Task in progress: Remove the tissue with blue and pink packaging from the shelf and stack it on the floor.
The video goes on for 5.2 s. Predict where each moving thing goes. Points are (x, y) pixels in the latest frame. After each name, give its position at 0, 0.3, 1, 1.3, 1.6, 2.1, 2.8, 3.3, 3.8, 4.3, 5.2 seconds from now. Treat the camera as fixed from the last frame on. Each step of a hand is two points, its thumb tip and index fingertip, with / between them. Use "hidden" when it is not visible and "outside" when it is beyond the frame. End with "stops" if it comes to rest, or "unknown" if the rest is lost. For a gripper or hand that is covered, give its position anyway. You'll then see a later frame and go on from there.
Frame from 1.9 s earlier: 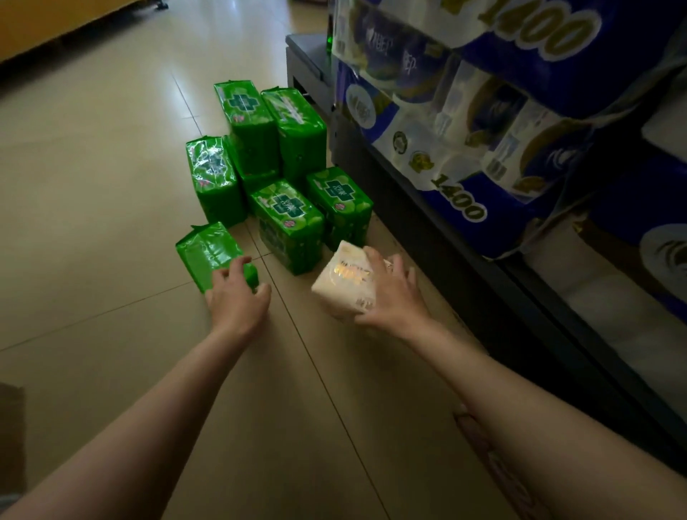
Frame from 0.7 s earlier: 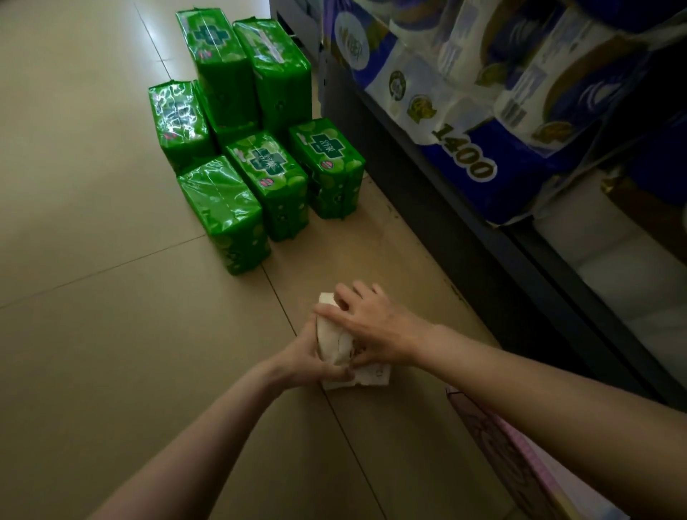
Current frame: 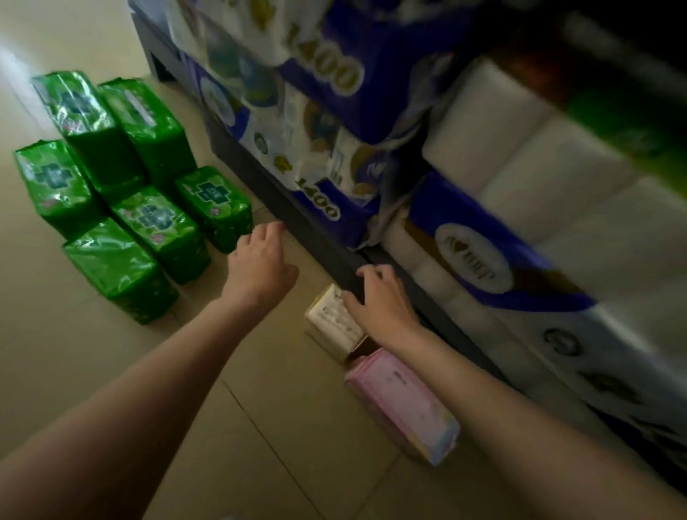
blue tissue pack with cross logo: hidden hidden outside hidden hidden hidden outside outside (394, 490) (270, 463) (267, 263)
purple tissue pack: hidden hidden hidden hidden hidden hidden hidden outside (489, 496) stops
left hand: (293, 261)/(280, 215) outside unknown

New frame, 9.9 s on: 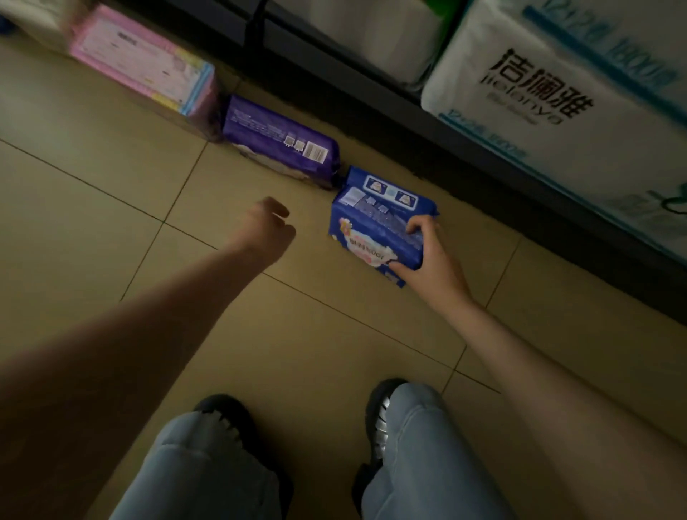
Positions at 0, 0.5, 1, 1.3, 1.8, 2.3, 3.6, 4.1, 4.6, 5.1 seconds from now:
navy tissue pack: hidden hidden hidden hidden hidden hidden outside outside outside (363, 271)
pink striped tissue pack: hidden hidden hidden hidden hidden hidden (98, 185) (104, 127) (144, 138) (144, 138)
right hand: (388, 259)/(404, 231) (420, 255)/(414, 231) unknown

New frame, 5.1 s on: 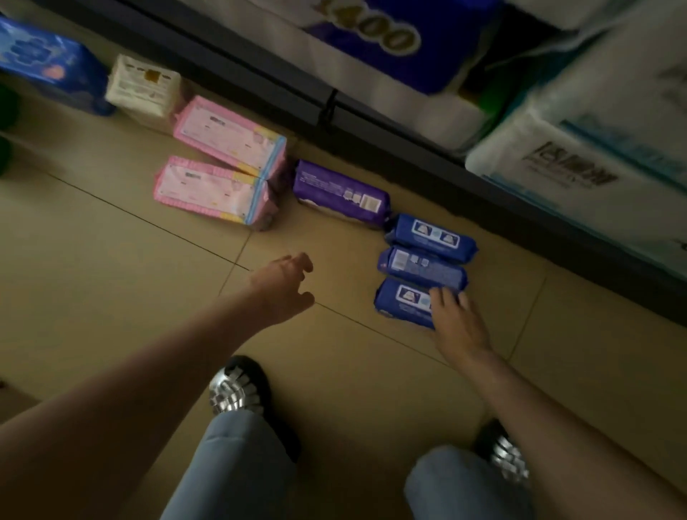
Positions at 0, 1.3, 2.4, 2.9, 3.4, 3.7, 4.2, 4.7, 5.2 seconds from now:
white cotton pack with pink trim: hidden hidden hidden outside (512, 280) (504, 277) stops
white cotton pack with blue trim: hidden hidden hidden outside (545, 291) (562, 293) stops

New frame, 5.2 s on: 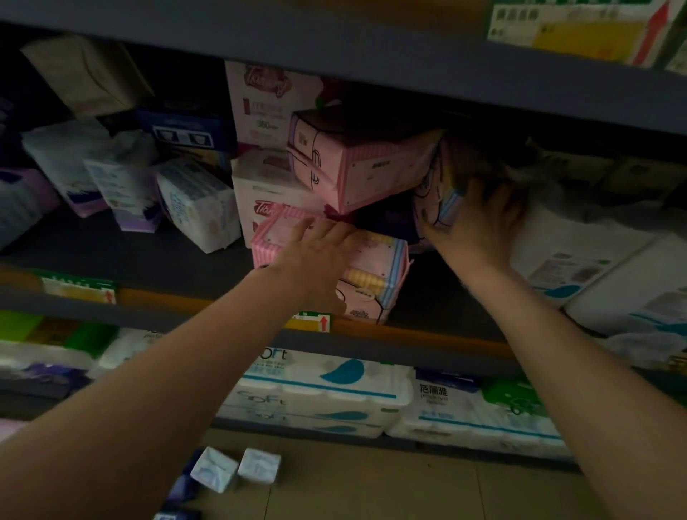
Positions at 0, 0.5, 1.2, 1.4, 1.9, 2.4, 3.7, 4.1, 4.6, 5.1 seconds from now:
pink striped tissue pack: (331, 263) (331, 264) outside outside outside outside outside stops
pink striped tissue pack: (449, 193) (471, 231) (34, 328) outside outside outside outside stops
white cotton pack with pink trim: (24, 204) (24, 204) (24, 204) (24, 204) (24, 204) (24, 204) (24, 204) (19, 206) outside outside
left hand: (346, 299)/(365, 220) (343, 283)/(357, 218) outside outside outside outside outside outside outside outside
right hand: (423, 221)/(475, 174) (463, 216)/(511, 195) outside/(27, 247) outside outside outside outside outside outside outside

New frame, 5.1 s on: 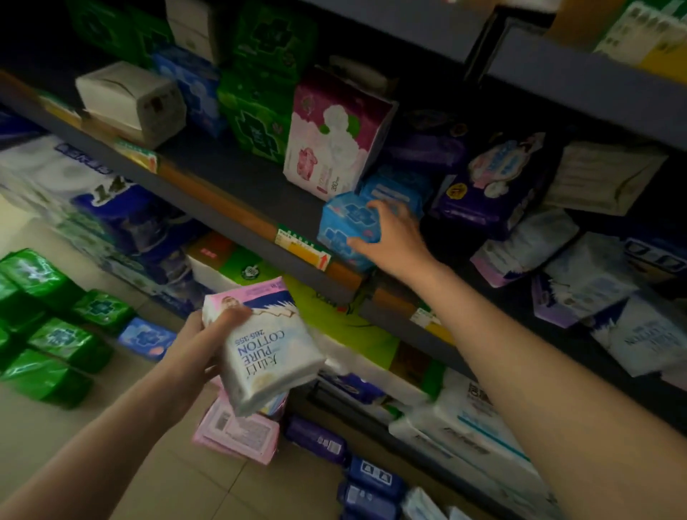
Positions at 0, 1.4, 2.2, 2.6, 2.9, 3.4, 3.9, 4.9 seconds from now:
white cotton pack with pink trim: (263, 343) (301, 517) outside outside outside outside outside outside
light blue tissue pack: (352, 227) outside outside outside outside outside stops
left hand: (249, 312)/(240, 308) outside/(304, 469) outside outside outside outside outside (515, 433)/(495, 376)
right hand: (346, 238)/(366, 202) outside/(384, 516) outside outside outside outside outside (598, 345)/(617, 287)

